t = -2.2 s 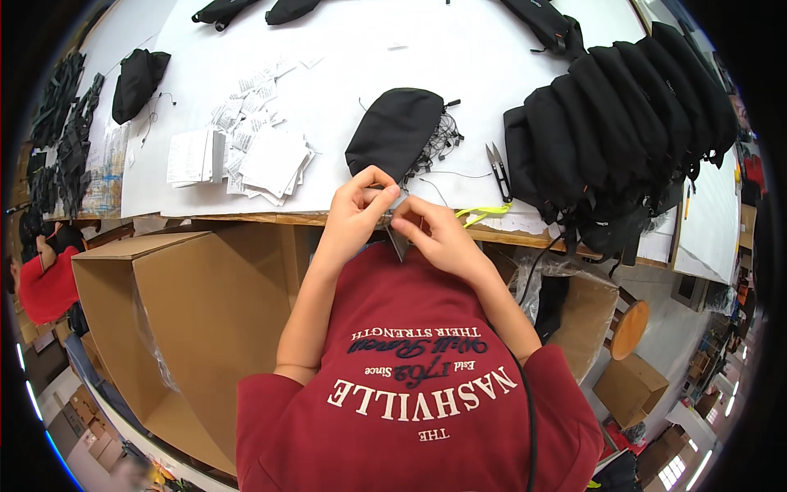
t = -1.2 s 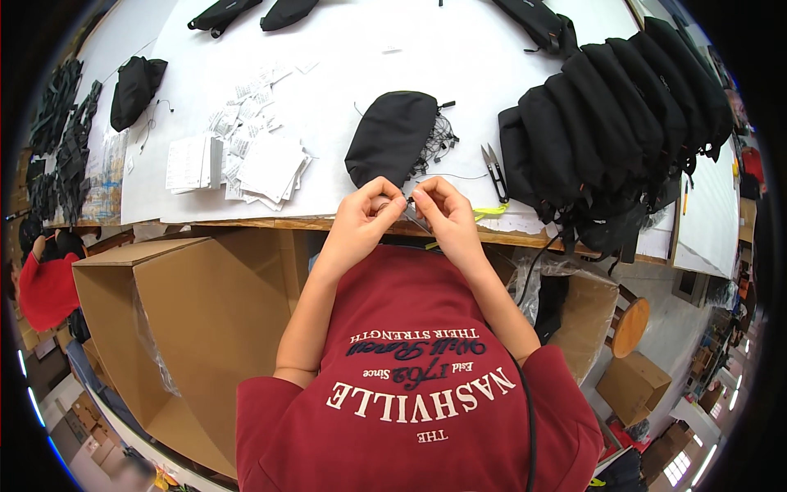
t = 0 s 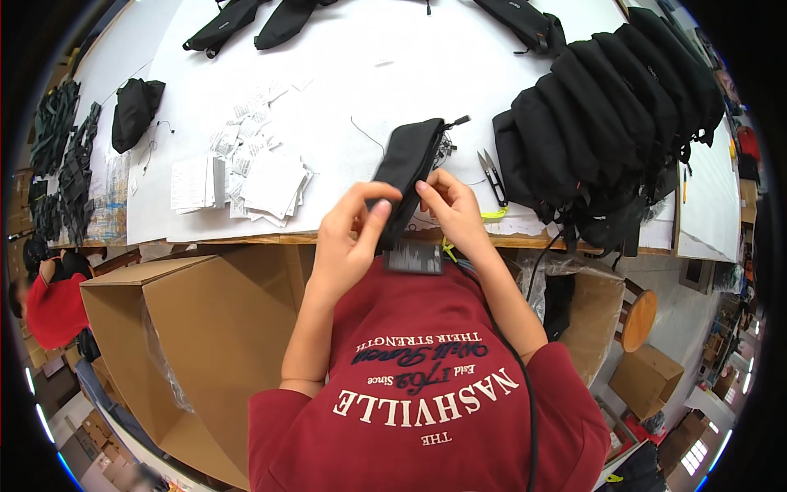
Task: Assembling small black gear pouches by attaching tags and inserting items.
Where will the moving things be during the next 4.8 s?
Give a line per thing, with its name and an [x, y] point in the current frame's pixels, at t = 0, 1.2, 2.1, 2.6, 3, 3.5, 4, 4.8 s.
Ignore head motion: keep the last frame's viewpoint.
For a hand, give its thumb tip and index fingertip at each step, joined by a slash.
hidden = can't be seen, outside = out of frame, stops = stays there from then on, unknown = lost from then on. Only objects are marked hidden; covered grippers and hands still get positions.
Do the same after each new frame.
black zippered pouch: [403, 176] [388, 234] [387, 225] [367, 229] [370, 234] [347, 258] [348, 277] [366, 236]
dark hang tags with string: [414, 257] hidden [413, 267] [431, 263] [443, 261] [444, 266] [488, 256] [478, 125]
left hand: [387, 211]/[396, 203] [384, 239]/[393, 228] [363, 261]/[379, 246] [365, 256]/[369, 247] [369, 264]/[368, 255] [339, 285]/[339, 277] [342, 292]/[337, 287] [340, 262]/[336, 247]
right hand: [420, 184]/[420, 195] [409, 222]/[418, 219] [406, 198]/[417, 195] [389, 217]/[397, 212] [445, 265]/[440, 241] [431, 281]/[427, 256] [507, 241]/[464, 222] [475, 134]/[475, 164]

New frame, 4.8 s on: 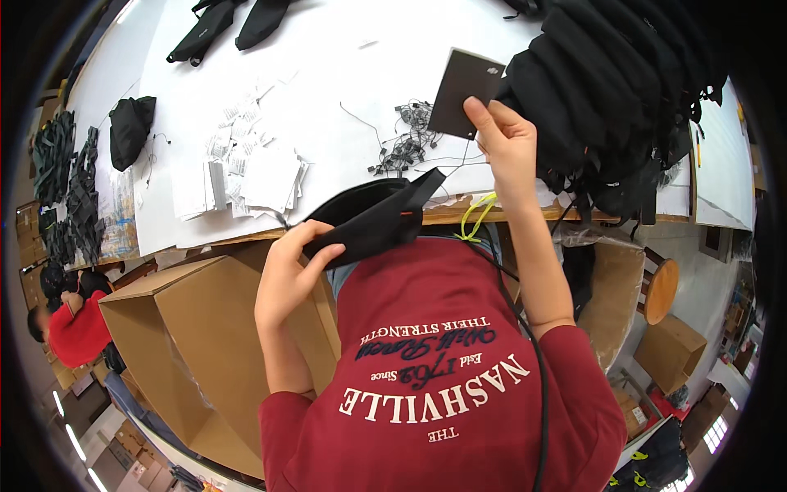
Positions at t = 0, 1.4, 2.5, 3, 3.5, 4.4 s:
black zippered pouch: [366, 221] [377, 201] [335, 176] [389, 205] [395, 225] [342, 179]
dark hang tags with string: [466, 95] [392, 207] hidden hidden hidden hidden
left hand: [341, 251]/[336, 236] [315, 144]/[317, 136] [308, 177]/[317, 160] [389, 199]/[389, 176] [378, 151]/[397, 138] [308, 110]/[323, 97]
right hand: [464, 105]/[469, 136] [424, 229]/[436, 219] [408, 192]/[420, 196] [418, 148]/[421, 139] [415, 172]/[424, 164] [389, 248]/[390, 243]

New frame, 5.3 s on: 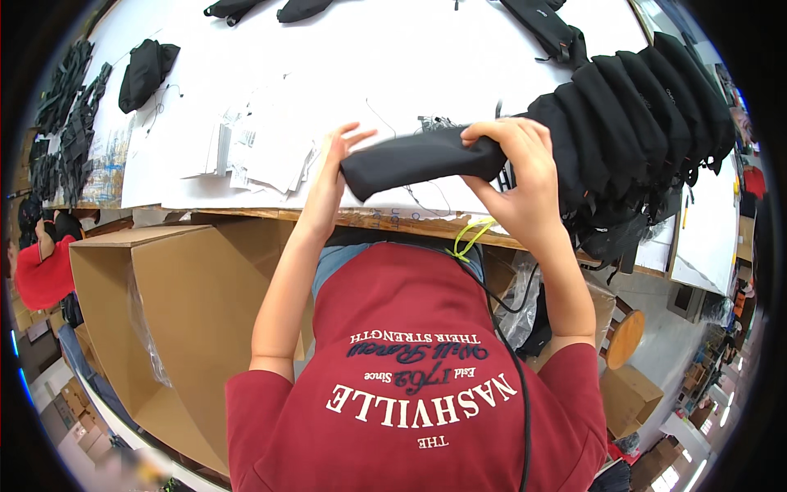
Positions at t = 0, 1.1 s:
black zippered pouch: [421, 160] [418, 213]
left hand: [337, 135]/[362, 128] [358, 230]/[365, 199]
right hand: [467, 171]/[472, 138] [476, 229]/[468, 200]

